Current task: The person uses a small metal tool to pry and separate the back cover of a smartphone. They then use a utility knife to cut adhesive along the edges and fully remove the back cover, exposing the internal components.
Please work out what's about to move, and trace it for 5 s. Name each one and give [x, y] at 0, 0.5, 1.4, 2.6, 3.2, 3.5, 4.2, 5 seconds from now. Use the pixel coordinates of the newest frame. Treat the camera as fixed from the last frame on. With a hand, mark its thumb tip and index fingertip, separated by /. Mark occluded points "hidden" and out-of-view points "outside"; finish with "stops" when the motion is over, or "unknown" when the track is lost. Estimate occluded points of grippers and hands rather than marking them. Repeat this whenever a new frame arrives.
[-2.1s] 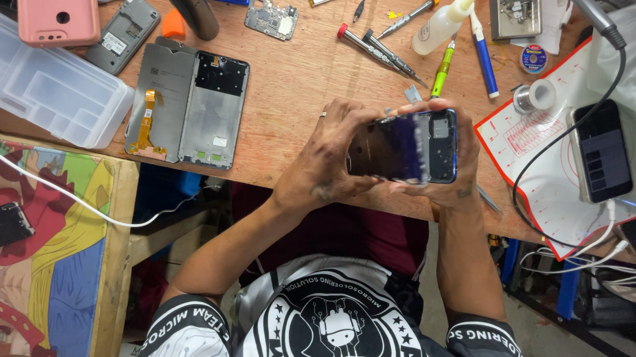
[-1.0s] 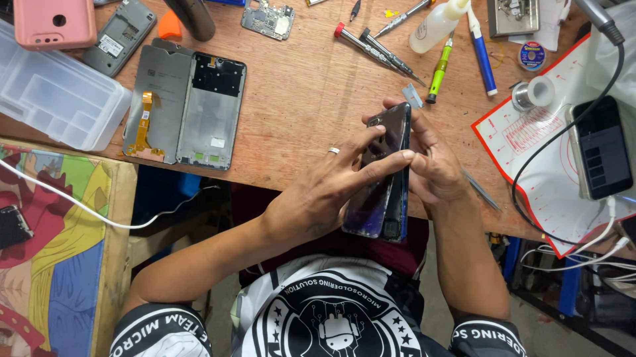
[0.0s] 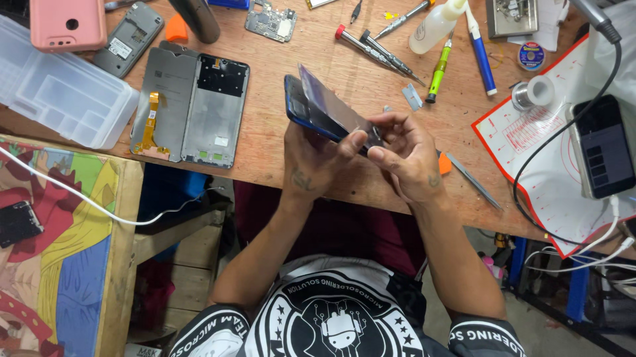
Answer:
blue smartphone body: [328, 119] [324, 116] [318, 111] [312, 104] [292, 109] stops
phone back cover: [336, 105] [328, 100] [326, 95] [326, 90] [306, 93] [310, 93] stops
needle-tip squeeze bottle: [435, 28] [435, 28] [435, 28] [435, 20] [427, 141] [423, 140] [426, 142] [444, 46]
left hand: [360, 134]/[344, 112] [355, 133]/[327, 91] [357, 139]/[321, 84] [354, 128]/[310, 76] [342, 126]/[291, 72] [344, 127]/[294, 74] [345, 127]/[302, 79] [345, 127]/[300, 80]
right hand: [373, 153]/[377, 119] [366, 147]/[361, 121] [365, 143]/[359, 121] [410, 35]/[433, 10] [418, 160]/[427, 121] [420, 159]/[419, 121] [421, 157]/[422, 120] [425, 62]/[449, 35]

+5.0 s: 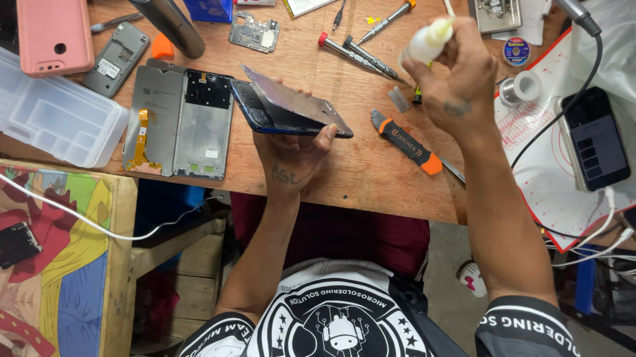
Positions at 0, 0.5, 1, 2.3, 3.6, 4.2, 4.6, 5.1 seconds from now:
blue smartphone body: [283, 116] [288, 114] [300, 113] [307, 109] stops
phone back cover: [297, 101] [301, 100] [310, 98] [317, 91] [326, 87] [326, 88] [329, 86] [324, 92]
needle-tip squeeze bottle: [425, 45] [410, 28] stops
left hand: [333, 130]/[286, 86] [337, 129]/[284, 80] [343, 136]/[311, 92] [341, 133]/[306, 80] [339, 134]/[309, 78] stops
right hand: [409, 61]/[430, 33] [409, 62]/[436, 38] [349, 146]/[333, 96] [351, 142]/[339, 108] [352, 140]/[340, 106] [352, 141]/[340, 107] [355, 140]/[343, 107] [349, 139]/[335, 104]

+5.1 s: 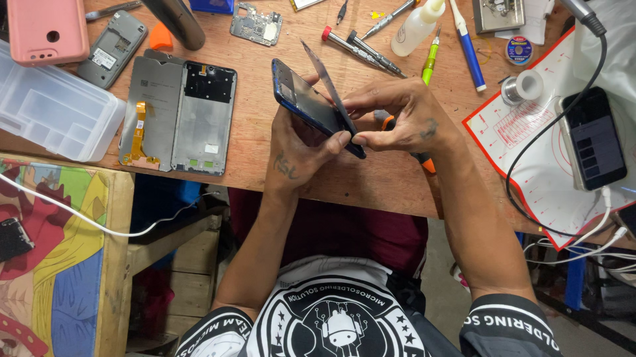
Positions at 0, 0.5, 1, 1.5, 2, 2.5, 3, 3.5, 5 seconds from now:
blue smartphone body: [314, 108] [314, 107] [315, 109] [313, 108] [311, 108] [309, 107] [310, 110] [310, 112] [295, 64]
phone back cover: [331, 91] [326, 96] [333, 94] [336, 92] [343, 88] [349, 80] [344, 91] [342, 92] [277, 89]
left hand: [348, 136]/[317, 76] [344, 134]/[316, 75] [346, 137]/[321, 78] [343, 138]/[319, 73] [340, 139]/[317, 74] [339, 137]/[311, 68] [351, 142]/[318, 85] [352, 148]/[318, 84] [325, 82]/[278, 64]
right hand: [355, 140]/[341, 104] [356, 156]/[338, 107] [358, 153]/[339, 106] [362, 146]/[342, 106] [366, 141]/[346, 105] [369, 133]/[344, 103] [359, 157]/[338, 81] [351, 160]/[337, 86] [390, 44]/[422, 10]

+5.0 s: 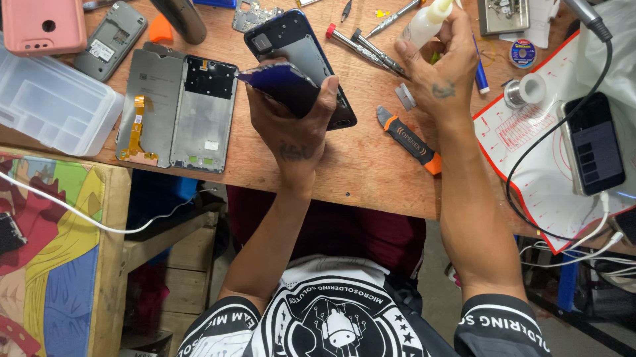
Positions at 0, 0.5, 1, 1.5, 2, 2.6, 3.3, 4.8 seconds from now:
blue smartphone body: [305, 62] [295, 58] [292, 57] [292, 57] [292, 57] [293, 57] [305, 64] [340, 64]
phone back cover: [285, 87] [276, 87] [273, 86] [272, 86] [271, 87] [272, 88] [282, 88] [307, 80]
needle-tip squeeze bottle: [424, 27] [405, 120] [404, 135] [406, 135] [419, 100] [419, 22] [413, 24] [413, 24]
left hand: [335, 82]/[287, 62] [327, 76]/[276, 59] [323, 77]/[274, 57] [323, 75]/[275, 59] [321, 78]/[273, 56] [321, 80]/[274, 57] [326, 81]/[279, 54] [344, 107]/[322, 74]
right hand: [397, 44]/[431, 10] [396, 141]/[402, 99] [393, 153]/[396, 117] [394, 152]/[399, 118] [404, 123]/[418, 93] [394, 35]/[422, 14] [346, 99]/[336, 95] [348, 123]/[344, 68]

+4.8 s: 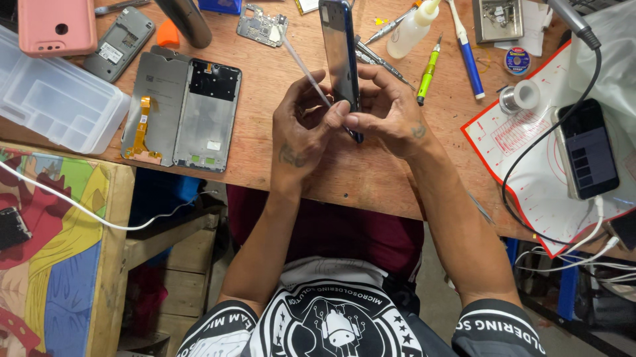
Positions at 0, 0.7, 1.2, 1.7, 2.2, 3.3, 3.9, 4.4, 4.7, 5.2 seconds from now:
blue smartphone body: [342, 64] [393, 78] [396, 90] [408, 93] [449, 116] [398, 133] [374, 155] [367, 144] [368, 143] [366, 131]
phone back cover: [310, 79] [269, 97] [258, 107] [251, 87] [253, 72] [307, 70] stops
left hand: [345, 105]/[324, 75] [302, 121]/[288, 78] [301, 115]/[317, 125] [297, 110]/[293, 109] [296, 103]/[277, 97] [361, 148]/[354, 131] [339, 144]/[336, 130] [332, 102]/[329, 109] [334, 102]/[335, 112] [364, 138]/[361, 125]
right hand: [348, 122]/[345, 69] [344, 138]/[362, 56] [348, 139]/[369, 59] [364, 146]/[381, 69] [400, 156]/[429, 88] [433, 139]/[408, 112] [404, 170]/[404, 153] [374, 173]/[386, 128] [347, 177]/[392, 116] [345, 175]/[399, 107]

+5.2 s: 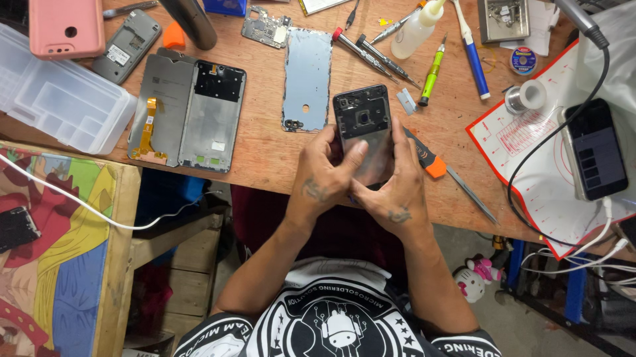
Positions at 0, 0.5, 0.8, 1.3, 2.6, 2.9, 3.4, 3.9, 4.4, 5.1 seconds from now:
blue smartphone body: [365, 136] [347, 143] [343, 137] [322, 110] [325, 105] [323, 105] [325, 107] [326, 110] stops
metal tweezers: [470, 193] [455, 180] [467, 172] [398, 166] [367, 131] [365, 128] [369, 128] [379, 124] [374, 134] [372, 125]
left hand: [363, 143]/[360, 130] [350, 142]/[336, 103] [354, 143]/[332, 104] [322, 113]/[319, 89] [340, 121]/[328, 88] [339, 121]/[328, 89] [340, 121]/[331, 91] [339, 123]/[329, 93] [341, 125]/[332, 94] [325, 121]/[335, 91]
right hand: [345, 179]/[398, 112] [455, 191]/[466, 175] [465, 182]/[470, 164] [410, 201]/[416, 186] [374, 159]/[373, 137] [371, 160]/[368, 132] [367, 159]/[366, 128] [385, 149]/[384, 137] [374, 166]/[367, 130] [376, 156]/[375, 136]

